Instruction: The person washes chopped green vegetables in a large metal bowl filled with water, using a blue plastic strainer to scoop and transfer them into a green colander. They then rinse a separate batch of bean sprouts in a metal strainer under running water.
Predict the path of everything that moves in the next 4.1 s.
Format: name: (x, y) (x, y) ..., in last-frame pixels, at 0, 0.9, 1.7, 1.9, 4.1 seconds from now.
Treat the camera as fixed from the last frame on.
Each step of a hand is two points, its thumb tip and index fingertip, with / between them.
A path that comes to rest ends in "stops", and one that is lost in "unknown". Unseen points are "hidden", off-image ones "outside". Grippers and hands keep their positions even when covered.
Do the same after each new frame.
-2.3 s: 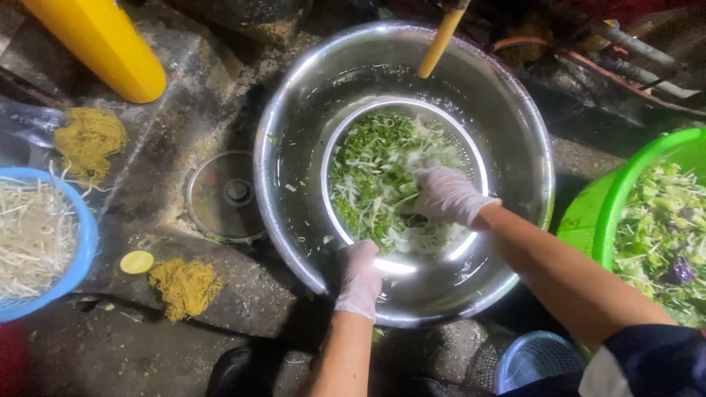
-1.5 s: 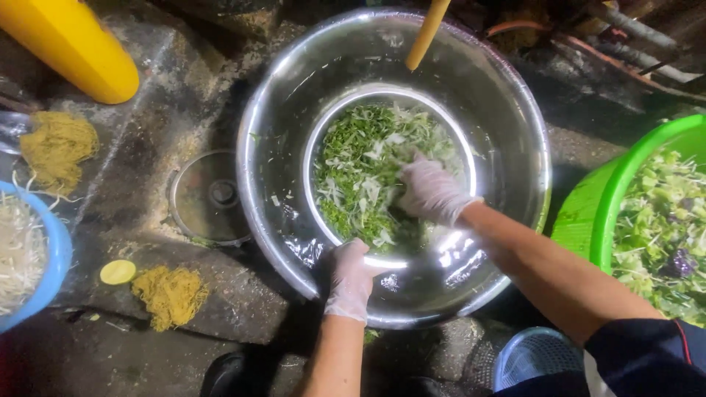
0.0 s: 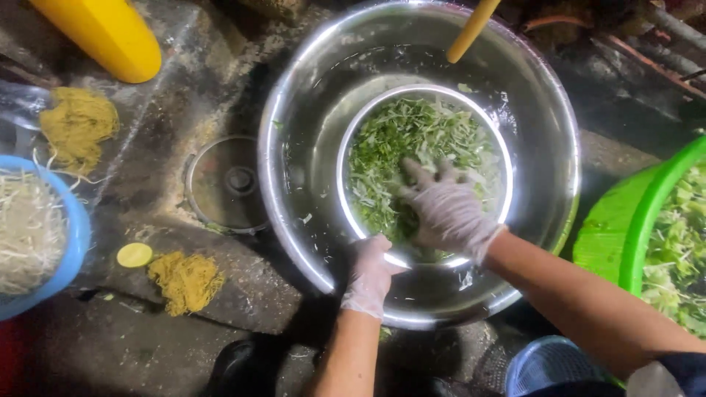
large stainless steel basin: (419, 163) (419, 163) (423, 165) (432, 162) (431, 211)
round metal strainer: (425, 176) (421, 178) (420, 177) (433, 181) (449, 193)
chopped green herbs and white onion slices: (420, 168) (414, 176) (414, 177) (425, 180) (445, 193)
left hand: (392, 245)/(377, 239) (390, 241)/(373, 240) (388, 251)/(388, 231) (394, 256)/(393, 234) (381, 277)/(372, 259)
right hand: (421, 236)/(394, 183) (412, 188)/(425, 153) (538, 132)/(589, 108) (551, 147)/(571, 149) (475, 323)/(489, 330)

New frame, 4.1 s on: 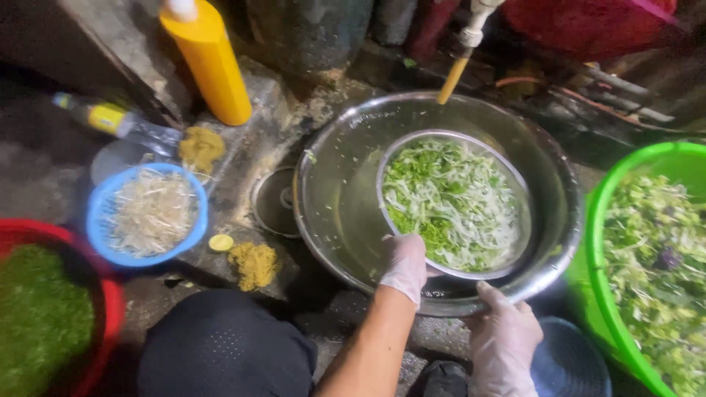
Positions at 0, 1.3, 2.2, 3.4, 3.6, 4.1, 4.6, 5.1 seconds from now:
large stainless steel basin: (439, 204) (449, 185) (447, 198) (425, 174) stops
round metal strainer: (453, 205) (430, 170) (442, 175) (421, 186) (426, 190) (428, 193) (462, 158) (462, 158)
chopped green herbs and white onion slices: (450, 205) (428, 181) (432, 192) (418, 189) (421, 190) stops
left hand: (403, 274)/(394, 264) (403, 234)/(372, 241) (404, 243)/(394, 236) (386, 259)/(370, 263) (391, 260)/(373, 261) (374, 243)/(364, 247) (418, 189)/(381, 180) (422, 181)/(399, 170)
right hand: (478, 283)/(490, 290) (489, 255)/(500, 258) (525, 271)/(530, 278) (440, 226)/(460, 217) (429, 220)/(448, 210) (421, 214)/(437, 218) (433, 189)/(451, 195) (436, 181)/(449, 180)

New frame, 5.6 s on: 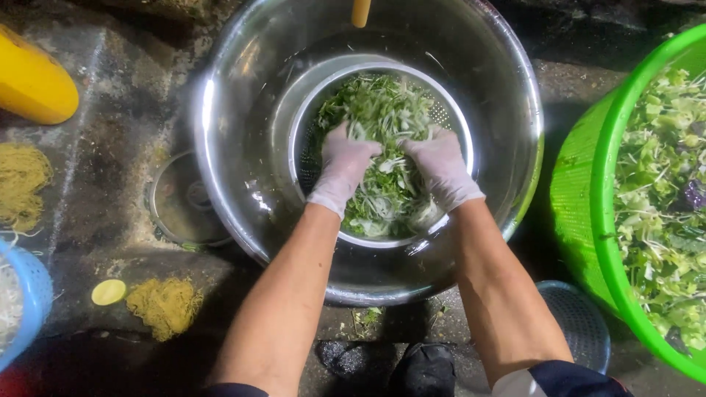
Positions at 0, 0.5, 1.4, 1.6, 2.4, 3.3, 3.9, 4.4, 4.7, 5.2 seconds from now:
chopped green herbs and white onion slices: (377, 152) (379, 149) (382, 143) (381, 141) (378, 156) (392, 169) (392, 168) (393, 165) (388, 165) (405, 154)
left hand: (378, 154)/(359, 129) (377, 143)/(328, 152) (392, 154)/(341, 148) (393, 159)/(358, 133) (382, 182)/(360, 186) (396, 152)/(380, 120) (398, 166)/(357, 155) (411, 168)/(377, 136) (392, 179)/(354, 169) (407, 164)/(394, 120)
right hand: (389, 143)/(398, 138) (380, 149)/(411, 150) (382, 154)/(402, 150) (389, 149)/(410, 127) (382, 140)/(396, 115) (404, 142)/(414, 130) (404, 173)/(416, 160) (408, 160)/(430, 139) (398, 180)/(426, 173) (423, 161)/(435, 134)

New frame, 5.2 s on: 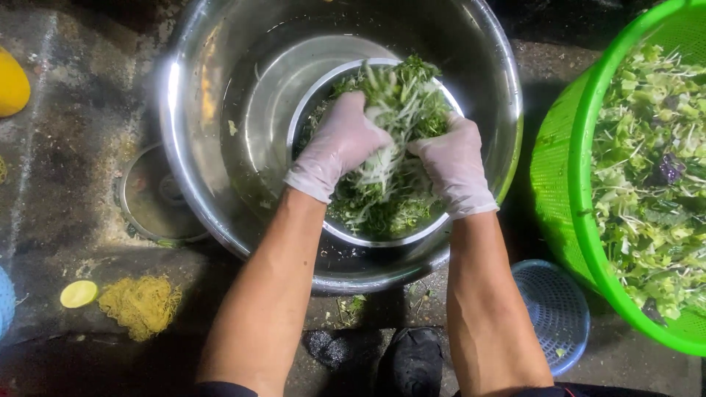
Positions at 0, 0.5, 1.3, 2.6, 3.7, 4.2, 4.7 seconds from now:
chopped green herbs and white onion slices: (386, 139) (374, 149) (384, 141) (378, 144) (368, 160) stops
left hand: (388, 149)/(374, 105) (380, 151)/(328, 153) (408, 164)/(383, 128) (371, 165)/(366, 144) (347, 138)/(308, 131) (376, 147)/(342, 122) (366, 139)/(332, 122)
right hand: (404, 146)/(416, 118) (390, 156)/(421, 159) (389, 146)/(409, 126) (393, 163)/(419, 144) (386, 138)/(418, 146) (392, 148)/(414, 130) (396, 138)/(423, 132)

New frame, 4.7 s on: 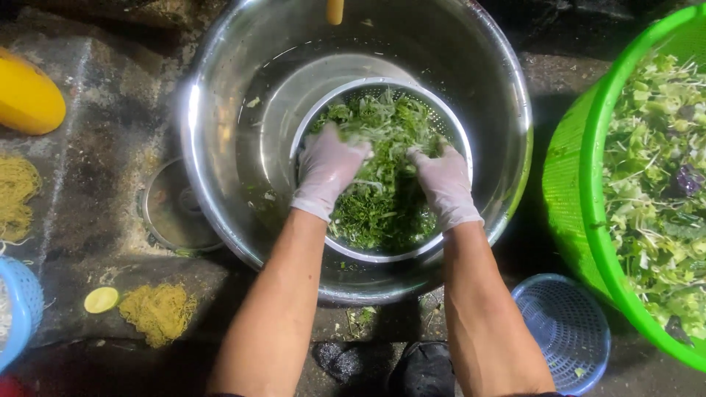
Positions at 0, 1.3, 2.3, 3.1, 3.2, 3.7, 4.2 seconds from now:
chopped green herbs and white onion slices: (381, 169) (392, 167) (380, 165) (392, 154) (393, 154) (386, 162) (377, 160)
left hand: (375, 150)/(342, 134) (406, 181)/(403, 139) (383, 159)/(341, 150) (387, 140)/(385, 96) (391, 140)/(377, 82) (385, 145)/(357, 120) (378, 158)/(359, 176)
right hand: (406, 149)/(432, 143) (409, 158)/(417, 136) (405, 159)/(431, 144) (425, 166)/(427, 129) (428, 161)/(434, 124) (398, 136)/(431, 105) (413, 159)/(434, 171)

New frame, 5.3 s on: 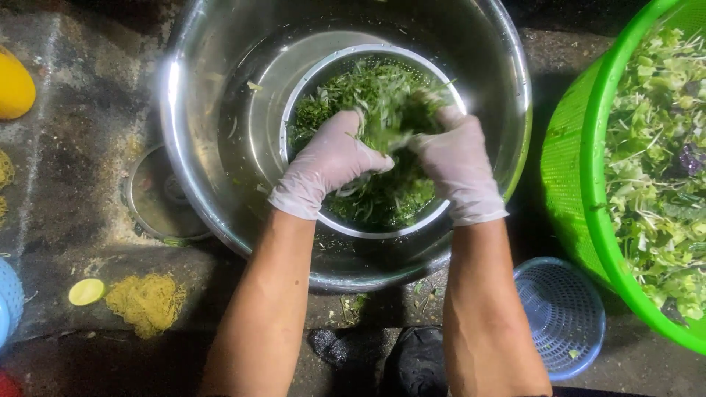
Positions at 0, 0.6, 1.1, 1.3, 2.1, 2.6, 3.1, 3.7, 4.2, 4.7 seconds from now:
chopped green herbs and white onion slices: (377, 138) (371, 145) (360, 160) (357, 161) (362, 158) (360, 160) (361, 157) (367, 150) (361, 155) (363, 155)
left hand: (397, 171)/(374, 126) (362, 157)/(343, 157) (331, 144)/(320, 146) (342, 137)/(299, 142) (356, 154)/(354, 127) (350, 150)/(308, 148) (358, 163)/(315, 152) (357, 164)/(342, 128) (382, 149)/(333, 127) (345, 160)/(321, 137)
right hand: (396, 128)/(412, 105) (384, 129)/(409, 134) (384, 125)/(404, 107) (380, 135)/(411, 133) (383, 141)/(390, 116) (389, 138)/(419, 125) (394, 153)/(424, 144) (379, 145)/(397, 108) (393, 134)/(422, 123) (389, 159)/(419, 140)

